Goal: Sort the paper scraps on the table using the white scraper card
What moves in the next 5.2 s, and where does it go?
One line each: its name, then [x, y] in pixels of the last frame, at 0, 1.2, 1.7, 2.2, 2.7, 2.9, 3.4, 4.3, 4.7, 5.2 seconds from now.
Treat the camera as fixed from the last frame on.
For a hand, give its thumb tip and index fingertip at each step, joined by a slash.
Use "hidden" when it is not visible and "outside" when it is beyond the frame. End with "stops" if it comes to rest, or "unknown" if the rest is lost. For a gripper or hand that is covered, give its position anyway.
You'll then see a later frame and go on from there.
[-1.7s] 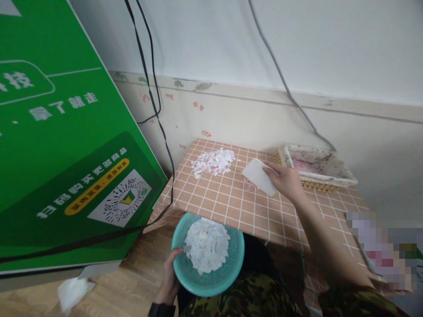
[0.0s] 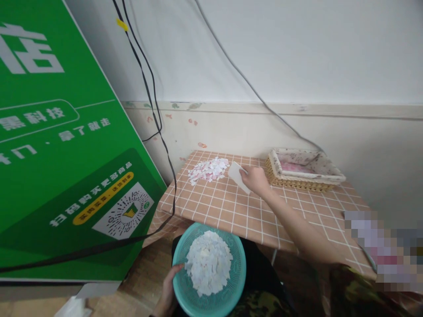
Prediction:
white scraper card: [239, 177] [227, 171] [231, 171] [229, 175] [227, 173] [226, 172] [224, 174] [226, 176] [232, 175] [232, 186]
right hand: [242, 170]/[242, 173] [231, 166]/[230, 166] [232, 166]/[230, 165] [230, 168]/[227, 167] [230, 168]/[227, 167] [229, 168]/[227, 168] [227, 170]/[224, 169] [227, 170]/[224, 170] [232, 170]/[229, 168] [235, 184]/[228, 180]

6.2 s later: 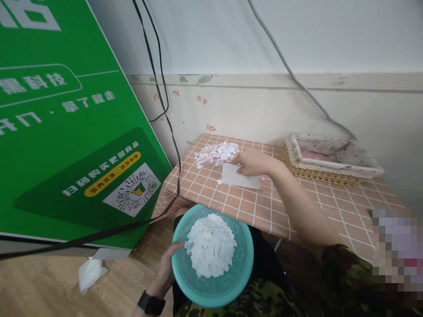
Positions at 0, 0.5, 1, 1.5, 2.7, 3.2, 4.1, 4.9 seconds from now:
white scraper card: [240, 176] [241, 176] [249, 175] [249, 175] [251, 173] [251, 173] [251, 176] [239, 177]
left hand: [185, 243]/[187, 245] [186, 243]/[189, 245] [187, 244]/[189, 246] [186, 243]/[189, 246] [187, 243]/[188, 246] [187, 242]/[191, 244] [188, 242]/[189, 244] [186, 234]/[189, 236]
right hand: [244, 170]/[237, 169] [242, 169]/[233, 167] [250, 167]/[240, 166] [249, 167]/[240, 167] [252, 165]/[240, 163] [253, 166]/[243, 164] [253, 173]/[245, 167] [242, 173]/[236, 171]

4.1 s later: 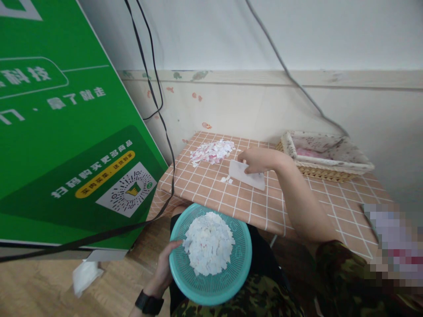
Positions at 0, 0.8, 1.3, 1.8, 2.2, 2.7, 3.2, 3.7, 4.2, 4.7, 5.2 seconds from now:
white scraper card: [247, 174] [235, 175] [232, 177] [218, 195] [215, 192] [230, 170] [251, 163] [240, 166] [248, 161] [259, 155] [245, 159]
teal colander with white scraps: [211, 254] [210, 247] [210, 246] [212, 243] [213, 243] [205, 246] stops
small bunch of white paper scraps: [227, 180] [222, 183] [221, 188] [214, 200] hidden hidden hidden hidden hidden hidden hidden
left hand: [184, 242]/[185, 244] [182, 234]/[185, 235] [182, 232]/[186, 233] [184, 233]/[187, 232] [184, 233]/[189, 232] [180, 237]/[183, 237] [179, 242]/[182, 240] stops
right hand: [248, 171]/[240, 165] [238, 172]/[232, 169] [235, 174]/[230, 171] [228, 199]/[222, 198] [221, 192]/[214, 185] [233, 166]/[225, 151] [254, 160]/[246, 144] [241, 161]/[235, 149] [250, 155]/[245, 145] [262, 150]/[259, 145] [254, 157]/[253, 157]

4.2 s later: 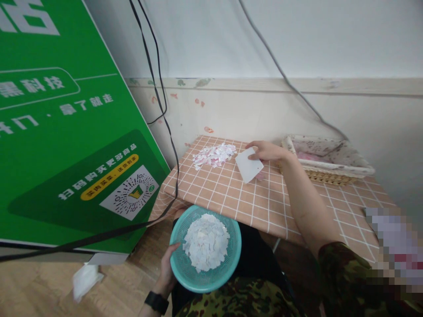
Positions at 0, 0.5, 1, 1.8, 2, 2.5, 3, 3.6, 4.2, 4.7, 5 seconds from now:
white scraper card: [249, 165] [260, 158] [247, 162] [267, 175] [257, 169] [253, 159] [255, 167] [249, 167] [240, 164] [240, 161] [241, 161]
right hand: [251, 159]/[246, 149] [263, 153]/[260, 148] [256, 160]/[254, 160] [266, 167]/[263, 160] [257, 160]/[257, 161] [256, 150]/[252, 140] [260, 158]/[260, 147] [250, 159]/[249, 147] [243, 159]/[243, 159] [243, 154]/[243, 153] [243, 154]/[240, 150]

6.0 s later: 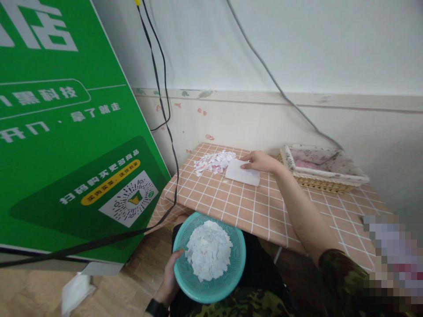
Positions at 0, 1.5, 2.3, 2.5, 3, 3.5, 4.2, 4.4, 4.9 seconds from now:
white scraper card: [243, 173] [239, 184] [236, 188] [238, 189] [241, 193] [242, 193] [240, 190] [239, 182] [231, 169]
right hand: [244, 167]/[238, 163] [227, 167]/[226, 166] [225, 175]/[224, 175] [226, 173]/[225, 174] [226, 173]/[226, 174] [229, 175]/[227, 176] [222, 175]/[233, 174] [225, 170]/[233, 171] [224, 158]/[228, 158]

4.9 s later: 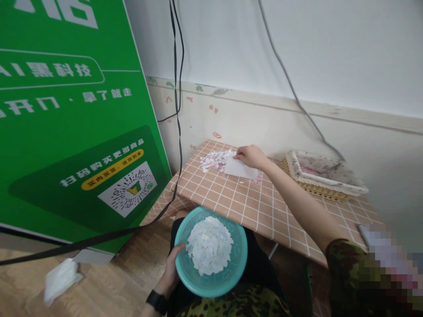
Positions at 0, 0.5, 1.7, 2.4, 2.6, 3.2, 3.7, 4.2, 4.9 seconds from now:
white scraper card: [241, 168] [237, 167] [231, 187] [253, 202] [268, 199] [264, 195] [256, 189] [240, 157] [247, 158]
pile of pink and white paper scraps: [217, 160] [217, 160] [217, 160] [217, 160] [217, 160] [217, 160] [217, 160] [217, 160] [229, 162]
right hand: [235, 157]/[237, 158] [232, 158]/[236, 158] [230, 186]/[231, 186] [254, 186]/[253, 186] [270, 183]/[269, 184] [267, 189]/[265, 177] [262, 198]/[259, 191] [247, 161]/[245, 162] [255, 159]/[253, 159]

